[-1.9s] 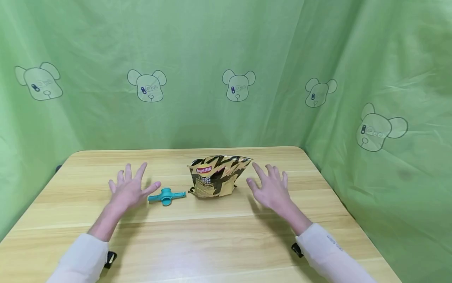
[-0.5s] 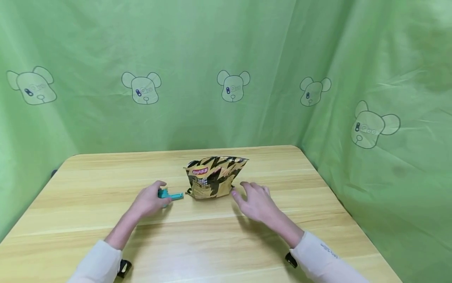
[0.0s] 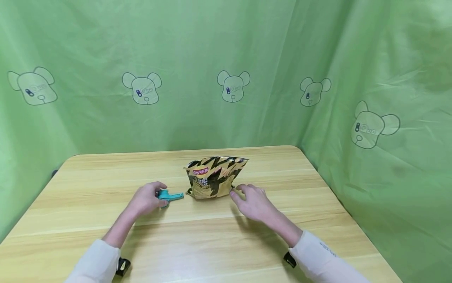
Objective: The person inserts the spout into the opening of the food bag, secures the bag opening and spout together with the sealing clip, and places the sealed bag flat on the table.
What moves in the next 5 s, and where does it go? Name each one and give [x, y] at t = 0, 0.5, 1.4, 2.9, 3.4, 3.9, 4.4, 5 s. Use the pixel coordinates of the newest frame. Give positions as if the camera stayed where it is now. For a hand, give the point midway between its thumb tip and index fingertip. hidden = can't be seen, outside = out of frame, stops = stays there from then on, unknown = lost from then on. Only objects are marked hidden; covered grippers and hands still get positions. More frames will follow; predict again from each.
teal capped pour spout: [164, 196] [164, 198] [186, 203] [198, 206] [199, 207] [200, 204] [199, 203] [196, 201]
teal hinged sealing clip: [167, 197] [168, 199] [189, 204] [197, 206] [198, 207] [199, 209] [194, 221] [193, 222]
left hand: [179, 195] [178, 196] [199, 202] [209, 197] [211, 199] [213, 200] [211, 197] [208, 195]
right hand: [245, 189] [243, 189] [223, 195] [224, 194] [225, 195] [223, 195] [226, 200] [233, 210]

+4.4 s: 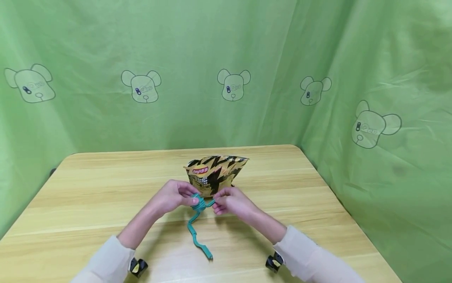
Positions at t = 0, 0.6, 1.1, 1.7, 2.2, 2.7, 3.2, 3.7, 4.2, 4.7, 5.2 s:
teal capped pour spout: [198, 203] [196, 201] [195, 200] [193, 199] [193, 198] [192, 197] [193, 197] [192, 197] [193, 196] [191, 196] [188, 190]
left hand: [211, 197] [208, 195] [207, 194] [205, 194] [205, 193] [204, 191] [204, 191] [204, 191] [204, 190] [203, 189] [200, 183]
right hand: [226, 199] [233, 209] [235, 207] [232, 202] [234, 201] [236, 194] [229, 180] [224, 154] [224, 149] [224, 155] [224, 157]

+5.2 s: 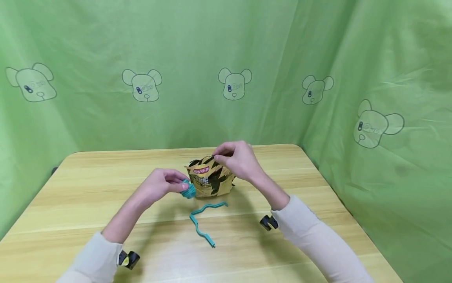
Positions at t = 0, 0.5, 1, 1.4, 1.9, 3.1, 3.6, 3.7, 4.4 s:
teal capped pour spout: [189, 189] [185, 169] [191, 155] [190, 154] [190, 156] stops
left hand: [200, 182] [196, 163] [203, 148] [202, 146] [203, 150] [204, 155] stops

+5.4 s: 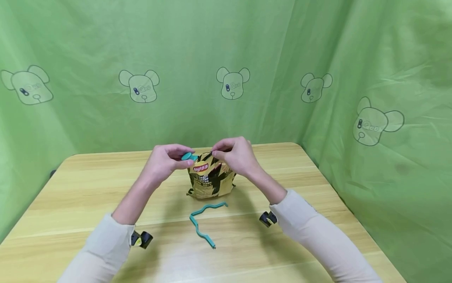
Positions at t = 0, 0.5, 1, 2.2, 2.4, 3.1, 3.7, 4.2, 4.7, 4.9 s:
teal hinged sealing clip: [193, 215] [193, 215] [193, 215] [193, 215] [193, 215] [196, 217] [201, 221] [200, 219] [190, 207] [183, 200]
left hand: [206, 157] [206, 158] [202, 159] [202, 204] [205, 212] [208, 221] [206, 221] [204, 217] [194, 205] [187, 198]

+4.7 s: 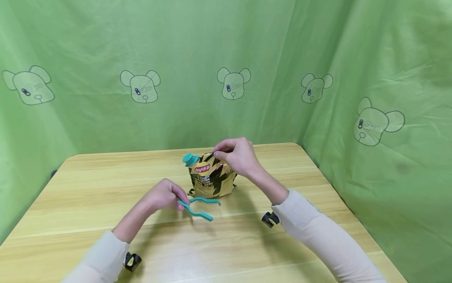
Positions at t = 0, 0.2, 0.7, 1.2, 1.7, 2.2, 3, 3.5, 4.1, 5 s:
teal hinged sealing clip: [191, 207] [184, 200] [165, 182] [162, 174] [176, 170] [188, 168] [194, 166] stops
left hand: [196, 205] [188, 198] [169, 182] [167, 176] [180, 174] [190, 173] [196, 170] stops

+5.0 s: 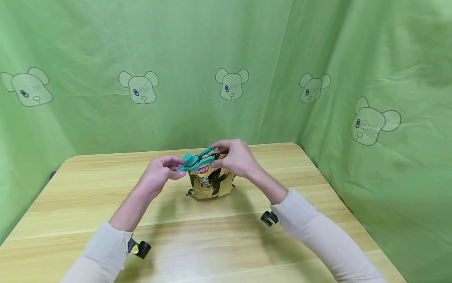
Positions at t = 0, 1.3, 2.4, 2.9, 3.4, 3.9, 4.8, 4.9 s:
left hand: [197, 168] [200, 165] [199, 165] [199, 166] [202, 165] [213, 164] stops

